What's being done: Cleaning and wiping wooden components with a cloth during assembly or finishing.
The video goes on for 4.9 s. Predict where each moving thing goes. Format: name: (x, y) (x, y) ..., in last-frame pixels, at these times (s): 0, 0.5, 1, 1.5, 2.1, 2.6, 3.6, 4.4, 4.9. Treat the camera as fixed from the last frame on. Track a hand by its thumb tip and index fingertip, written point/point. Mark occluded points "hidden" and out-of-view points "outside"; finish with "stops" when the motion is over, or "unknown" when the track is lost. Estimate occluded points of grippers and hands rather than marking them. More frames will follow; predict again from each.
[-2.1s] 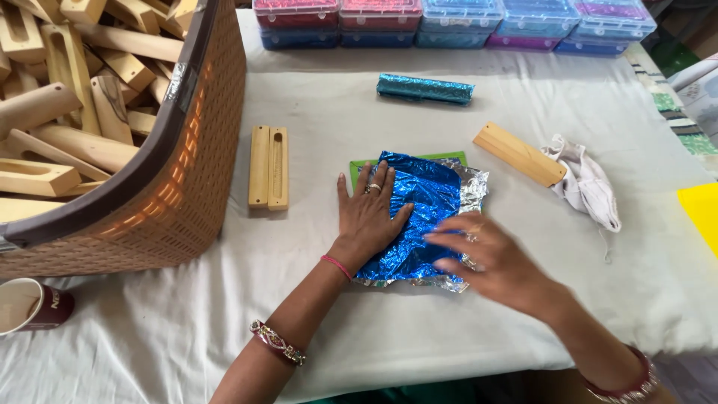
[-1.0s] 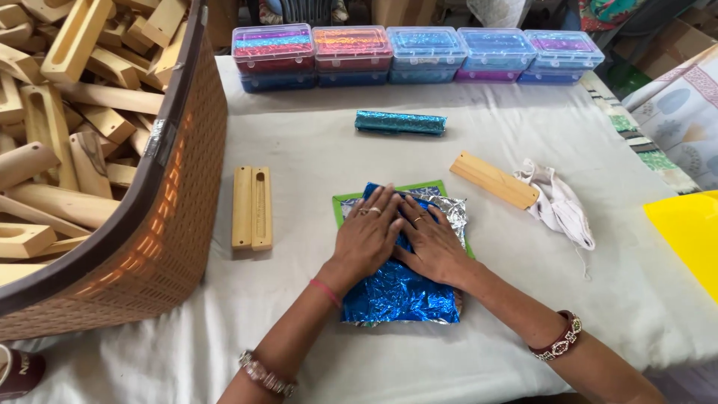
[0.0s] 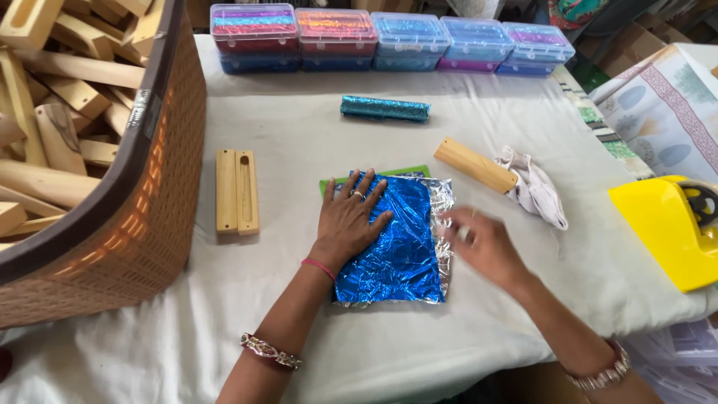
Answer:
wooden block with end holes: (475, 166) (475, 166) (475, 166) (475, 166) (475, 166) (475, 166) (474, 164) (402, 189) (401, 188)
left hand: (392, 215)/(383, 181) (400, 223)/(385, 182) (386, 209)/(385, 181) (381, 208)/(384, 181) (384, 211)/(385, 183) (394, 217)/(383, 183) (397, 218)/(385, 182) (393, 218)/(370, 175) (340, 175)/(335, 159)
right hand: (438, 240)/(434, 226) (426, 199)/(430, 196) (383, 233)/(394, 190) (371, 302)/(364, 269) (375, 340)/(359, 308) (437, 230)/(446, 198) (479, 181)/(485, 158) (412, 205)/(409, 178) (410, 206)/(407, 179)

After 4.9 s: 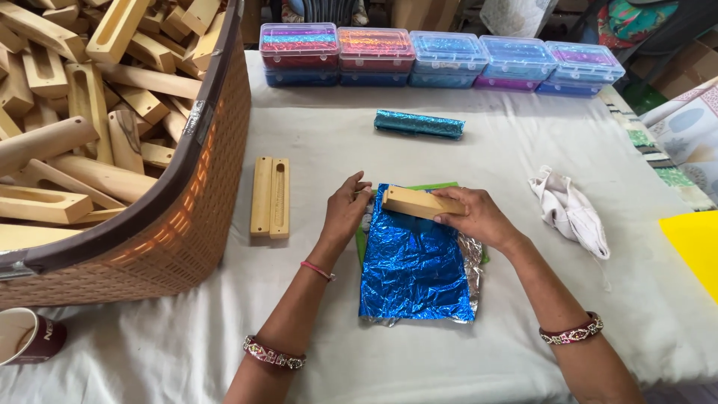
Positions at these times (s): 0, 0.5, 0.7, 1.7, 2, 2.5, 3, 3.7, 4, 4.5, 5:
left hand: (366, 188)/(361, 173) (383, 182)/(367, 171) (396, 190)/(371, 173) (361, 173)/(368, 177) (364, 172)/(370, 177) (386, 196)/(372, 180) (390, 204)/(372, 177) (395, 215)/(388, 189) (391, 217)/(389, 202) (396, 226)/(395, 177) (393, 219)/(396, 196)
right hand: (433, 222)/(432, 195) (431, 226)/(428, 196) (431, 225)/(428, 197) (425, 223)/(423, 195) (426, 224)/(423, 195) (459, 196)/(459, 177) (450, 224)/(456, 193) (451, 231)/(453, 214) (446, 225)/(454, 206) (447, 223)/(461, 215) (454, 213)/(456, 195)

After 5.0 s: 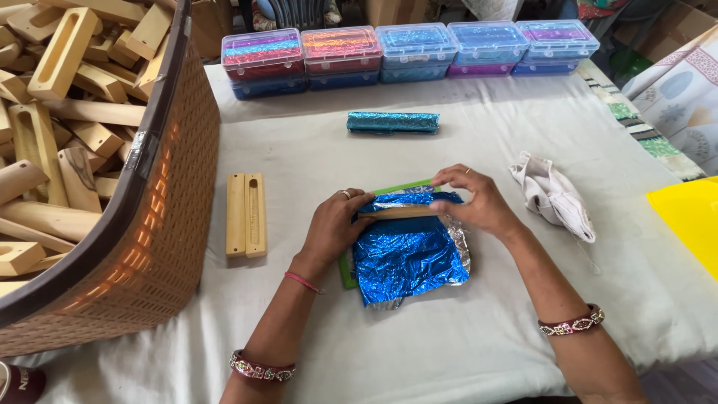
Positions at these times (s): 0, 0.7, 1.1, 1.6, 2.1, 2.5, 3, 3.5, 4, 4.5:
blue foil wrapping sheet: (408, 247) (409, 244) (412, 241) (410, 236) (410, 235) (407, 235) (406, 235) (409, 233) (404, 231) (400, 227)
left hand: (371, 220)/(373, 196) (379, 227)/(365, 188) (377, 229)/(365, 205) (370, 226)/(361, 206) (368, 226)/(362, 204) (366, 225)/(358, 203) (366, 225)/(356, 191) (364, 228)/(358, 205) (326, 209)/(332, 198) (360, 229)/(351, 205)
right hand: (433, 208)/(434, 189) (435, 223)/(430, 196) (435, 224)/(431, 194) (436, 221)/(432, 192) (476, 192)/(470, 183) (429, 216)/(422, 189) (431, 218)/(425, 192) (428, 213)/(428, 194) (425, 226)/(423, 197) (420, 226)/(422, 196)

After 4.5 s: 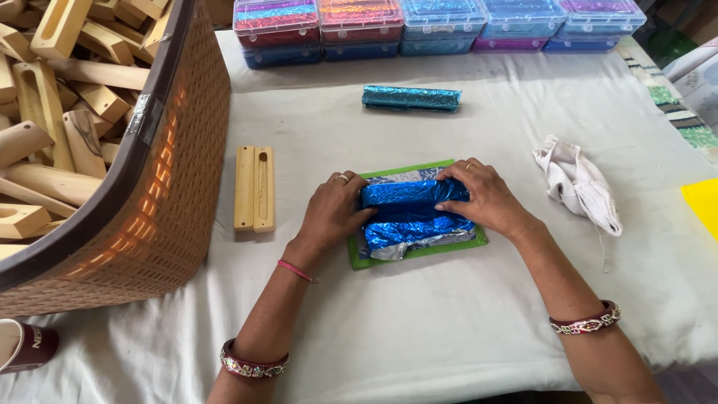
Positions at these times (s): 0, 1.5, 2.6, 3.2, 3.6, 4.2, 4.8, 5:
blue foil wrapping sheet: (415, 212) (413, 203) (413, 200) (421, 198) (414, 201) (420, 201) stops
left hand: (373, 212)/(365, 187) (369, 210)/(365, 184) (378, 219)/(364, 195) (399, 223)/(390, 177) stops
right hand: (436, 213)/(440, 181) (437, 209)/(438, 180) (439, 214)/(435, 180) (458, 213)/(451, 180) (447, 190)/(449, 149) (475, 194)/(486, 206) (482, 188)/(484, 196) (495, 165)/(492, 156)

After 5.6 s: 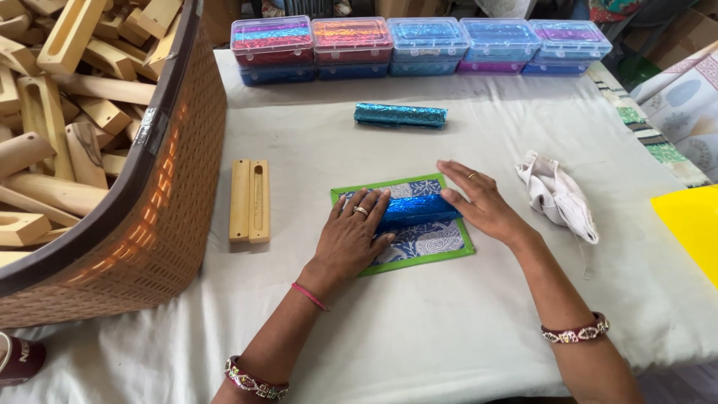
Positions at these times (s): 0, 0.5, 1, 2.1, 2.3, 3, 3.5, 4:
blue foil wrapping sheet: (408, 211) (400, 210) (399, 161) (403, 129) stops
white wiping cloth: (558, 196) (558, 196) (558, 196) (558, 196) (558, 196) (571, 218) (501, 207) (486, 201)
left hand: (394, 235)/(386, 190) (373, 224)/(363, 187) (364, 211)/(348, 172) (363, 215)/(357, 192) (365, 216)/(359, 193) (398, 310)/(392, 262) (373, 281)/(355, 239) (351, 279)/(333, 236)
right hand: (440, 197)/(436, 169) (425, 227)/(416, 193) (423, 176)/(420, 148) (460, 151)/(471, 122) (507, 167)/(532, 153) (512, 180)/(511, 168) (480, 199)/(487, 174) (476, 196)/(481, 176)

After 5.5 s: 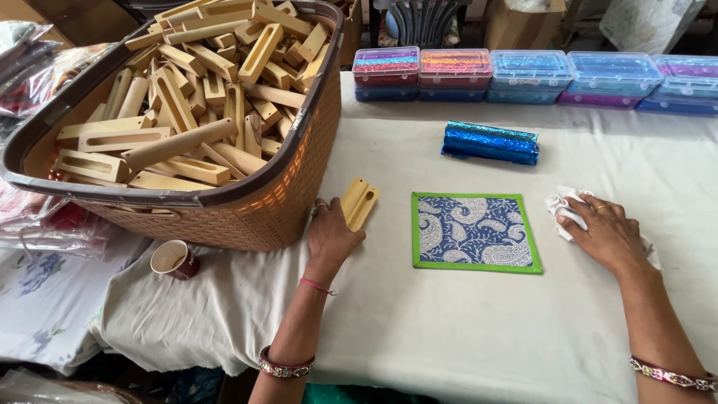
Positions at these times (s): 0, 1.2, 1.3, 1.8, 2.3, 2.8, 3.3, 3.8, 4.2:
white wiping cloth: (578, 215) (484, 207) (491, 208) (456, 246) (474, 211) (506, 216) (448, 262) (490, 202) (455, 235)
slotted wooden block: (349, 204) (454, 232) (459, 232) (456, 219) (477, 224) (468, 228) (455, 214) (461, 233) (457, 212)
left hand: (360, 231)/(338, 206) (446, 209)/(461, 232) (449, 211)/(459, 236) (442, 208)/(458, 228) (451, 210)/(473, 229) (458, 218)/(470, 236) (451, 213)/(458, 219) (455, 215)/(468, 235) (433, 203)/(458, 224)
right hand: (560, 221)/(570, 201) (497, 233)/(483, 214) (495, 232)/(483, 213) (464, 266)/(454, 251) (478, 244)/(472, 223) (511, 213)/(512, 190) (455, 275)/(445, 256) (493, 223)/(486, 192) (461, 258)/(444, 253)

